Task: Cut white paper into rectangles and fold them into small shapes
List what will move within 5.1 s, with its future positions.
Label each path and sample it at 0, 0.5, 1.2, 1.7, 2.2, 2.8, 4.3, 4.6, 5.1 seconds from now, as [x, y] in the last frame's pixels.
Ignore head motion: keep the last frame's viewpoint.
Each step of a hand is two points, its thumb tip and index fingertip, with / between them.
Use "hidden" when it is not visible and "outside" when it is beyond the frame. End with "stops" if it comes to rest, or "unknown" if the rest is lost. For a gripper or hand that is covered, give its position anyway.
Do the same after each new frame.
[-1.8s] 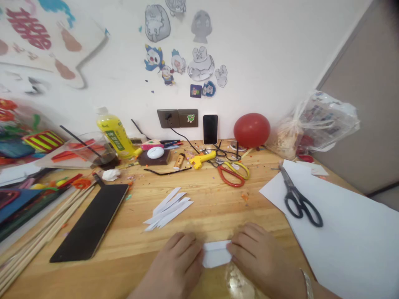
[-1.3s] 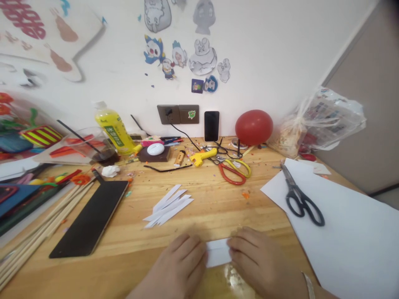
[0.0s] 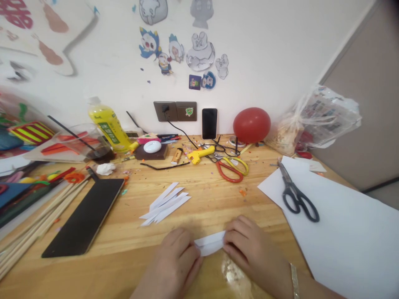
folded white paper strip: [210, 244] [211, 244] [210, 243] [210, 243] [209, 244] [214, 241] [216, 251] [216, 255] [215, 258]
left hand: [201, 252]/[200, 264] [198, 250]/[199, 263] [193, 249]/[194, 257] [194, 245]/[196, 256] [189, 245]/[190, 253] [204, 271]/[211, 243] [198, 250]/[204, 253] [204, 256]/[208, 261] [208, 258]/[209, 269]
right hand: [226, 239]/[225, 248] [227, 244]/[227, 253] [229, 242]/[228, 247] [227, 240]/[221, 247] [219, 247]/[213, 240] [227, 250]/[213, 247] [226, 251]/[225, 250] [223, 251]/[221, 254] [221, 255]/[224, 263]

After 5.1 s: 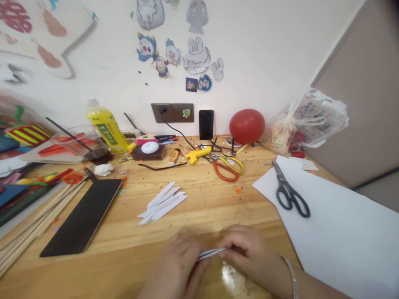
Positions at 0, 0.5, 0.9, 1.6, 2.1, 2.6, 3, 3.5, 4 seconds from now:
folded white paper strip: [211, 253] [214, 255] [215, 259] [213, 250] [214, 250] [215, 248] [214, 242] [212, 248] [212, 249]
left hand: [204, 254]/[204, 264] [206, 255]/[202, 270] [208, 261]/[199, 275] [197, 258]/[185, 281] [195, 257]/[192, 275] [191, 252]/[183, 269] [191, 249]/[185, 263] [197, 254]/[192, 272] [197, 250]/[191, 277]
right hand: [216, 250]/[220, 258] [217, 258]/[211, 261] [218, 252]/[216, 267] [223, 248]/[220, 249] [226, 248]/[223, 256] [225, 246]/[225, 259] [227, 238]/[230, 250] [222, 245]/[226, 258] [227, 241]/[230, 257]

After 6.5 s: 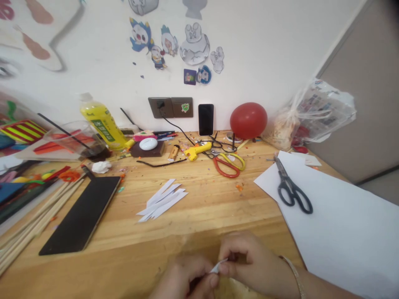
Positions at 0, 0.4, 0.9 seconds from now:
left hand: [213, 274]/[210, 298] [214, 272]/outside [204, 269]/[195, 292]
right hand: [215, 270]/[223, 278] [213, 271]/[218, 277] [219, 253]/[230, 265]

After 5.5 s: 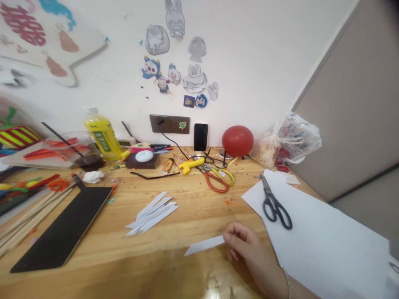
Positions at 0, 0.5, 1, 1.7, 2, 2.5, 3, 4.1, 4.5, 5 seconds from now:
folded white paper strip: [207, 244] [205, 245] [210, 243] [203, 243] [203, 249] [202, 248] [202, 246] [203, 257] [201, 255] [205, 257]
right hand: [222, 231]/[229, 243] [222, 232]/[229, 244] [224, 234]/[223, 238] [218, 242]/[213, 244] [210, 254]/[206, 263] [210, 254]/[198, 259] [209, 254]/[199, 261] [212, 268]/[199, 259] [211, 267]/[198, 263] [210, 259]/[205, 259]

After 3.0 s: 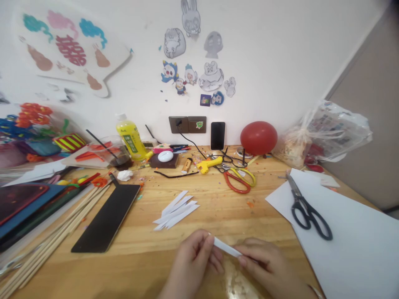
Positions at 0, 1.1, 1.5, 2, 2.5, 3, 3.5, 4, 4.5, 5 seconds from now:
folded white paper strip: [226, 248] [228, 259] [227, 256] [231, 260] [232, 262] [231, 259] [227, 256] [228, 249] [228, 237] [232, 236]
left hand: [218, 235]/[217, 251] [234, 252]/[233, 272] [232, 255]/[235, 274] [232, 249]/[232, 273] [235, 255]/[234, 276] [241, 262]/[236, 278] [226, 244]/[227, 269] [223, 241]/[222, 265] [214, 232]/[217, 235] [219, 234]/[213, 245]
right hand: [235, 257]/[224, 262] [239, 272]/[225, 261] [238, 271]/[224, 264] [236, 262]/[230, 261] [232, 257]/[242, 277] [232, 257]/[242, 279] [232, 259]/[241, 276] [235, 254]/[251, 275] [246, 232]/[248, 247] [250, 228]/[257, 242]

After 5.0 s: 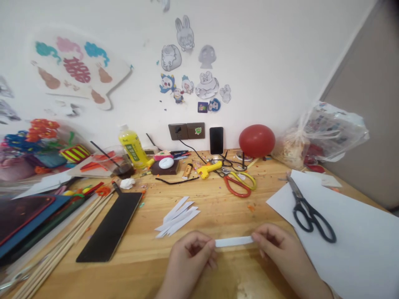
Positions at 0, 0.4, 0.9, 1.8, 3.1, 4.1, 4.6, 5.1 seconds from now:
folded white paper strip: [233, 242] [228, 238] [238, 263] [240, 266] [241, 273] [208, 239] [196, 227] [246, 270]
folded white paper strip: hidden hidden hidden [232, 270] [237, 263] [206, 236] [194, 225] [231, 261]
folded white paper strip: [184, 222] [184, 222] [184, 222] [184, 222] [184, 222] [189, 219] [200, 223] [229, 263]
left hand: [219, 240]/[214, 251] [214, 246]/[214, 241] [231, 277]/[232, 269] [238, 264]/[234, 272] [247, 277]/[251, 292] [187, 232]/[189, 234] [195, 234]/[192, 244] unknown
right hand: [250, 232]/[258, 247] [250, 237]/[247, 239] [242, 259]/[241, 263] [238, 251]/[236, 239] [238, 270]/[230, 229] [246, 248]/[237, 233] [240, 249]/[234, 242] [243, 279]/[234, 263]

